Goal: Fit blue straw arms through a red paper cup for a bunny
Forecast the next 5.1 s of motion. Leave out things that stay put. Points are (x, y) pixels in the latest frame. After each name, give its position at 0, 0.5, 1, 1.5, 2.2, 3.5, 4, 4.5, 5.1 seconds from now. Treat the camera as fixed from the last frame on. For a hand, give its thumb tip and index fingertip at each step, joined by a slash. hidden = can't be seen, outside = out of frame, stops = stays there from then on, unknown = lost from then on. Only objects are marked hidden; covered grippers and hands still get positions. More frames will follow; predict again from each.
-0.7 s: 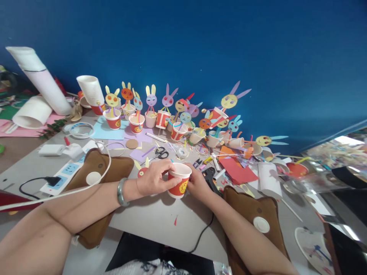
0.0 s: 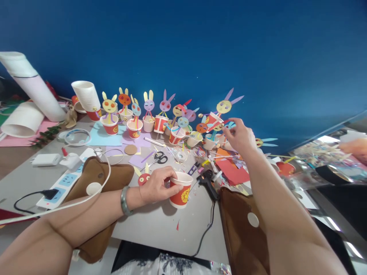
red paper cup: (181, 190) (180, 188) (179, 189) (179, 190) (178, 181) (166, 162) (164, 161) (169, 165) (170, 234)
blue straw: (228, 126) (228, 126) (227, 126) (226, 126) hidden (176, 181) stops
dark purple thread snips: (194, 168) (194, 168) (194, 168) (194, 168) (194, 168) (194, 168) (194, 168) (198, 166) (203, 164)
left hand: (180, 185)/(173, 184) (180, 183)/(173, 182) (181, 184)/(173, 182) (181, 183)/(172, 182) (179, 176)/(170, 175) (176, 167)/(172, 158) (173, 162)/(170, 158) (178, 168)/(175, 160) (160, 260)/(175, 237)
right hand: (223, 127)/(227, 120) (218, 119)/(217, 120) (214, 122)/(213, 121) (221, 129)/(221, 121) (182, 186)/(187, 165) (225, 192)/(226, 185) (206, 188)/(203, 184) (188, 169)/(188, 171) (210, 167)/(216, 168)

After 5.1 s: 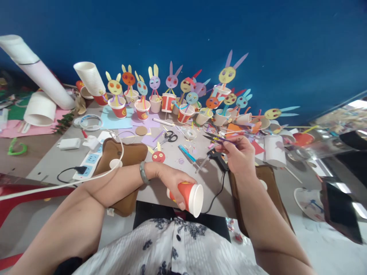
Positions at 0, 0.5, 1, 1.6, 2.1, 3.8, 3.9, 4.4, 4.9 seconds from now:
red paper cup: (187, 196) (197, 206) (198, 201) (195, 161) (199, 164) (186, 147) (186, 147) (186, 148) (189, 147)
dark purple thread snips: (214, 138) (205, 148) (200, 149) hidden hidden (205, 156) (202, 157) (197, 160) (205, 153)
left hand: (180, 214)/(191, 199) (191, 223)/(201, 203) (192, 218)/(204, 194) (204, 172)/(195, 154) (207, 179)/(210, 155) (191, 145)/(182, 131) (191, 147)/(182, 131) (190, 153)/(183, 138) (196, 158)/(185, 136)
right hand: (222, 140)/(228, 141) (203, 149)/(209, 148) (198, 154)/(198, 151) (206, 158)/(196, 155) (208, 168)/(195, 151) (209, 153)/(196, 159) (204, 155)/(194, 161) (197, 157)/(194, 166) (207, 154)/(201, 163)

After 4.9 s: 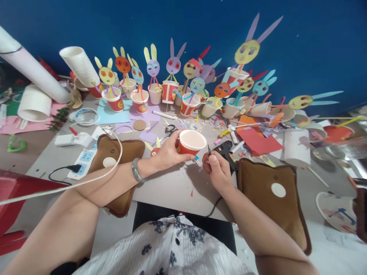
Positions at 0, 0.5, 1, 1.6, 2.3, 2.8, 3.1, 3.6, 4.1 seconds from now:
red paper cup: (191, 145) (184, 135) (186, 137) stops
dark purple thread snips: (209, 154) (207, 158) (196, 158) (195, 156) (195, 156) (195, 155) (195, 155) (198, 157) (198, 157)
left hand: (198, 158)/(187, 132) (183, 127)/(189, 131) (184, 130)/(192, 136) (185, 131)/(192, 135) (184, 131)/(192, 136) (184, 131)/(191, 136) (190, 133)/(191, 139) (194, 138)/(190, 139) (196, 140)/(190, 139)
right hand: (211, 155)/(205, 163) (209, 158)/(201, 163) (197, 159)/(198, 173) (197, 157)/(198, 171) (197, 155)/(196, 168) (197, 154)/(196, 168) (195, 155)/(199, 169) (194, 157)/(199, 166) (193, 156)/(198, 166)

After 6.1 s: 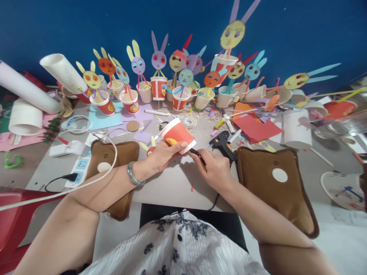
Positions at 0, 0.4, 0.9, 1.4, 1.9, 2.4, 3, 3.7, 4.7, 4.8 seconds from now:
left hand: (189, 141)/(184, 148) (187, 138)/(185, 143) (183, 135)/(184, 141) (185, 136)/(187, 143) (185, 137)/(187, 143) (183, 138)/(188, 144) (185, 141)/(190, 145) stops
right hand: (191, 154)/(195, 160) (194, 150)/(199, 164) (198, 150)/(200, 166) (197, 152)/(202, 168) (197, 153)/(201, 168) (198, 155)/(202, 170) (199, 155)/(203, 171) (199, 155)/(201, 169) stops

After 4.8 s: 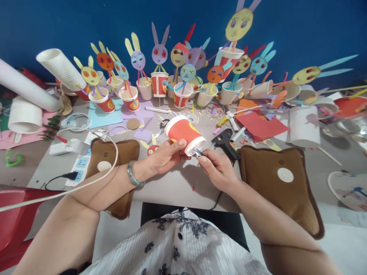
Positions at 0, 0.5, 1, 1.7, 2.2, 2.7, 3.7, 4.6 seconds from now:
red paper cup: (185, 135) (186, 135) (185, 134) (183, 136) (184, 139) (184, 139) (186, 142) (186, 143)
dark purple thread snips: (199, 153) (199, 152) (200, 153) (207, 153) (204, 153) (204, 152) (201, 153) (200, 155)
left hand: (187, 139)/(190, 143) (187, 137)/(190, 144) (185, 138)/(183, 144) (182, 127)/(186, 138) (184, 130)/(188, 143) stops
right hand: (199, 156)/(201, 167) (200, 155)/(202, 166) (201, 154)/(205, 167) (203, 156)/(206, 157) (199, 155)/(205, 157) (200, 154)/(205, 158) (199, 155)/(208, 160) (200, 158)/(208, 162)

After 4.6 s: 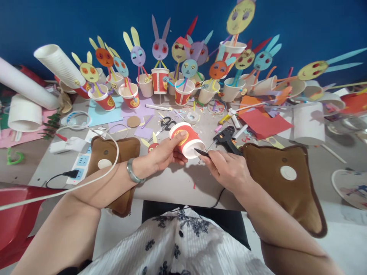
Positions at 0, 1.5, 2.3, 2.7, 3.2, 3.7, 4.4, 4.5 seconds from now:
dark purple thread snips: (202, 153) (202, 154) (201, 156) (207, 162) (218, 151) (214, 148) (207, 145) (208, 144)
left hand: (188, 127)/(187, 145) (189, 129)/(189, 147) (189, 128)/(189, 147) (184, 124)/(186, 141) (189, 130)/(186, 132) unknown
right hand: (201, 156)/(209, 160) (201, 156)/(210, 161) (202, 158)/(210, 163) (204, 164)/(207, 165) (212, 155)/(216, 161) (197, 155)/(210, 148) (200, 148)/(203, 147) (202, 147)/(203, 148)

